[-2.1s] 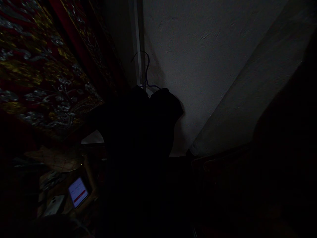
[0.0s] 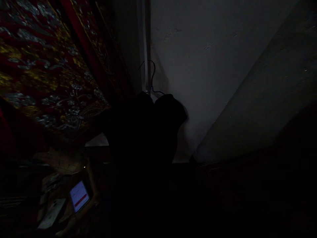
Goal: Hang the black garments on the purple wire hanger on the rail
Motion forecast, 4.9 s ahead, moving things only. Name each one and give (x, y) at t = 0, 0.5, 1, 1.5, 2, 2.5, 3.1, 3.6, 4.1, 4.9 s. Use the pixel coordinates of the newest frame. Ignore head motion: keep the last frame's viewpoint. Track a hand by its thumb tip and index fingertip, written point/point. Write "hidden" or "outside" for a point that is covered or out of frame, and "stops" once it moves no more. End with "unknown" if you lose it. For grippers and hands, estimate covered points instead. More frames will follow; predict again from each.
black garment: (141, 159) (141, 159) (141, 159) (146, 158) (146, 159) (149, 174) (157, 205) (174, 211) (159, 188) (141, 178)
purple wire hanger: (152, 90) (152, 90) (152, 90) (152, 90) (152, 90) (152, 90) (152, 90) (152, 90) (152, 90) (160, 99)

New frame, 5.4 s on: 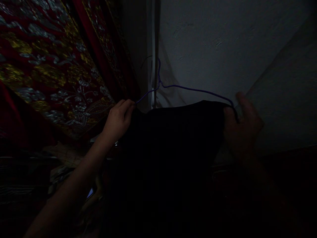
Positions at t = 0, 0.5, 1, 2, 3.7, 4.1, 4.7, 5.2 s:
black garment: (163, 165) (161, 161) (160, 153) (142, 171) (156, 156) (158, 151) (145, 152) (142, 150)
purple wire hanger: (161, 91) (159, 91) (158, 85) (132, 103) (152, 85) stops
left hand: (134, 106)/(137, 109) (138, 109)/(138, 99) (120, 110)/(124, 107) (155, 126)/(154, 113) (147, 146)/(141, 140) (146, 131)/(144, 132) (144, 166)/(134, 155) (151, 168)/(144, 159)

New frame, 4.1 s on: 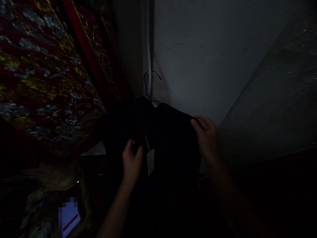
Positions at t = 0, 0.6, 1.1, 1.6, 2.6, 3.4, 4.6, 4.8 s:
black garment: (156, 165) (142, 168) (139, 166) (144, 167) (147, 175) (137, 178) (162, 194) (148, 188)
left hand: (143, 144)/(140, 144) (142, 187)/(131, 173) (151, 189)/(142, 177) (145, 179)/(146, 173) (146, 153)/(150, 146) (90, 132)/(94, 134) (154, 174)/(152, 178) (137, 158)/(132, 163)
right hand: (193, 121)/(197, 119) (155, 179)/(158, 168) (152, 183)/(151, 186) (160, 180)/(158, 190) (151, 131)/(149, 139) (159, 164)/(160, 176) (189, 142)/(189, 143) (184, 123)/(179, 121)

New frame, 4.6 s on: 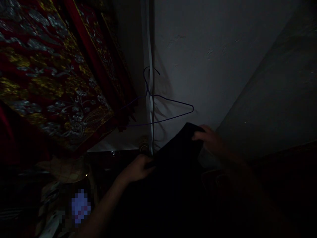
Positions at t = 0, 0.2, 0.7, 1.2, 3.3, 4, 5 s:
black garment: (166, 185) (152, 179) (148, 179) (151, 170) (145, 184) (149, 161) (137, 165)
purple wire hanger: (151, 104) (151, 104) (152, 104) (152, 100) (112, 117) (167, 101) (155, 96)
left hand: (158, 167)/(155, 171) (141, 152)/(137, 157) (120, 147)/(117, 149) (122, 117)/(129, 110) (126, 106)/(126, 118) (115, 136)/(132, 141) unknown
right hand: (192, 136)/(192, 137) (186, 117)/(181, 116) (170, 123)/(173, 129) (195, 110)/(192, 116) (188, 154)/(164, 154) (187, 137)/(192, 107) (156, 163)/(154, 171)

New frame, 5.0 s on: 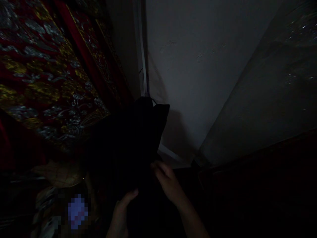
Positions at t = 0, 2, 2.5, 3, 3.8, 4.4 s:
black garment: (134, 165) (134, 167) (151, 190) (161, 184) (147, 178) (156, 168)
purple wire hanger: (150, 98) (150, 98) (150, 98) (150, 98) (158, 102) (150, 100)
right hand: (152, 163)/(151, 171) (150, 157)/(151, 166) (149, 169)/(150, 155) (168, 133)/(171, 137) (176, 126)/(183, 135) (194, 105)/(191, 112)

